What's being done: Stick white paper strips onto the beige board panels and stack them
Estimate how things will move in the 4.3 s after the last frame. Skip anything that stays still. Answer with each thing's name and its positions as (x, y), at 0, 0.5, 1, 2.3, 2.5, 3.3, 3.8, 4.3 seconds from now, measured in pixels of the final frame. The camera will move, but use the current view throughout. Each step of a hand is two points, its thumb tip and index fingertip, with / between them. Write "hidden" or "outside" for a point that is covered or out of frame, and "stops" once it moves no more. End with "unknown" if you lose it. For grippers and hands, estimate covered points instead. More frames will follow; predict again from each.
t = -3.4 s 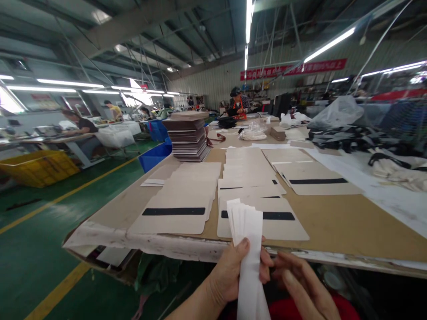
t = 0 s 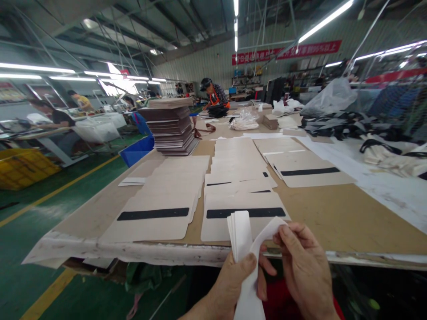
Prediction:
bundle of white paper strips: (244, 271) (245, 273) hidden (201, 255) (204, 254) (205, 249) (203, 248) (200, 247)
white paper strip: (257, 253) (262, 264) (343, 228) (295, 211) (265, 207) (246, 211) (247, 210) (248, 207)
beige panel with black stripe: (248, 216) (248, 216) (248, 216) (258, 232) (259, 231) (252, 228) stops
left hand: (254, 253)/(268, 257) (269, 263)/(271, 262) unknown
right hand: (280, 227)/(282, 232) (282, 229)/(280, 234) (318, 203)/(321, 208) (270, 197)/(272, 202) (235, 198)/(239, 203) (220, 206)/(222, 208) (220, 206)/(222, 209) (275, 205)/(274, 205)

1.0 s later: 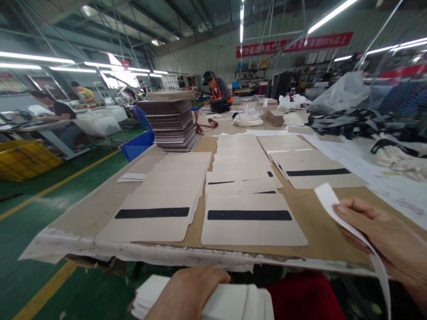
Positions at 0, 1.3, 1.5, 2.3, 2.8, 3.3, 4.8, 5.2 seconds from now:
bundle of white paper strips: hidden (202, 261) (204, 258) (205, 253) (204, 252) (200, 251) (217, 241) (199, 247)
white paper strip: (360, 240) (292, 212) (263, 208) (244, 210) (245, 210) (246, 204) stops
beige panel with black stripe: (252, 220) (261, 237) (262, 235) (256, 232) stops
right hand: (332, 210)/(334, 215) (277, 201)/(279, 205) (239, 200)/(242, 205) (222, 207)/(224, 209) (222, 207)/(224, 210) (281, 208)/(279, 208) (285, 203)/(290, 206) (284, 213)/(260, 202)

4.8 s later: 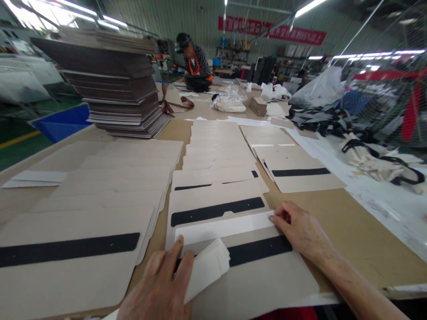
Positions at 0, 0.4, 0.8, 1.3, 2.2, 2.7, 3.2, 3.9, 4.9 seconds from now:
bundle of white paper strips: (183, 286) (152, 310) (147, 308) (143, 306) outside outside (199, 293) outside outside
white paper strip: (225, 228) (227, 233) (227, 234) (233, 238) (389, 235) (369, 232) stops
beige panel with black stripe: (242, 262) (242, 262) (242, 262) (246, 274) (407, 270) (408, 282) stops
beige panel with black stripe and black back: (219, 203) (219, 203) (219, 203) (219, 203) (219, 203) (219, 203) (219, 203) (231, 258) (241, 291)
left hand: (172, 288)/(192, 254) (185, 287)/(197, 240) (184, 281)/(196, 237) (177, 285)/(192, 243) unknown
right hand: (274, 216)/(280, 220) (275, 233)/(245, 216) (270, 235)/(240, 220) (300, 241)/(278, 220) (405, 230)/(397, 215) (370, 209)/(364, 204) (312, 196)/(304, 187) (289, 301)/(280, 267) outside/(295, 292)

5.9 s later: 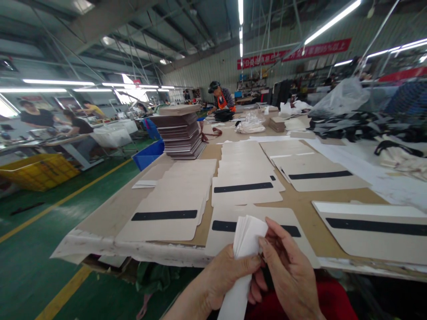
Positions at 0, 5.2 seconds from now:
bundle of white paper strips: (240, 271) (203, 259)
left hand: (262, 256)/(267, 269) (221, 247)/(225, 236)
right hand: (265, 242)/(266, 222) (293, 200)/(292, 195)

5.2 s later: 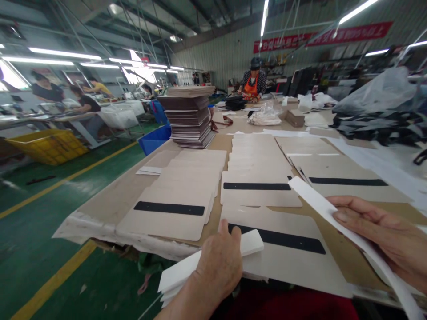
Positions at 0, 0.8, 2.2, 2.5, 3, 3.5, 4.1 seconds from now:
bundle of white paper strips: (210, 264) (212, 262) (207, 261) (213, 256) (227, 252) (227, 252) (208, 253)
white paper strip: (354, 233) (277, 218) (269, 216) (266, 218) (262, 216) stops
left hand: (231, 253)/(236, 241) (226, 252)/(234, 235) (227, 252)/(235, 238) (223, 250)/(233, 234) (221, 250)/(232, 232) (222, 249)/(232, 233) (229, 238)/(237, 215)
right hand: (333, 215)/(325, 206) (247, 209)/(244, 210) unknown

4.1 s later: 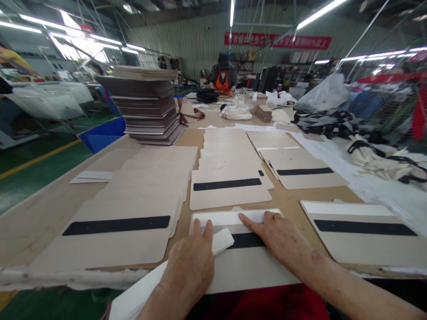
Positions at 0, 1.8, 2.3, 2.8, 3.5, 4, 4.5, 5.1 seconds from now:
bundle of white paper strips: (173, 276) hidden hidden (208, 263) (193, 273) (188, 296) outside outside
beige panel with black stripe and black back: (244, 249) (417, 226) (408, 241) (401, 250) stops
beige panel with black stripe: (229, 188) (229, 188) (229, 188) (229, 188) (227, 188) (248, 221) (256, 247) (267, 265)
right hand: (270, 228)/(243, 215) (397, 229)/(392, 227) (383, 232)/(390, 230) (374, 260)/(370, 246) (253, 192)/(261, 182) (286, 230)/(291, 236) (288, 262)/(285, 238) (245, 303)/(239, 259)

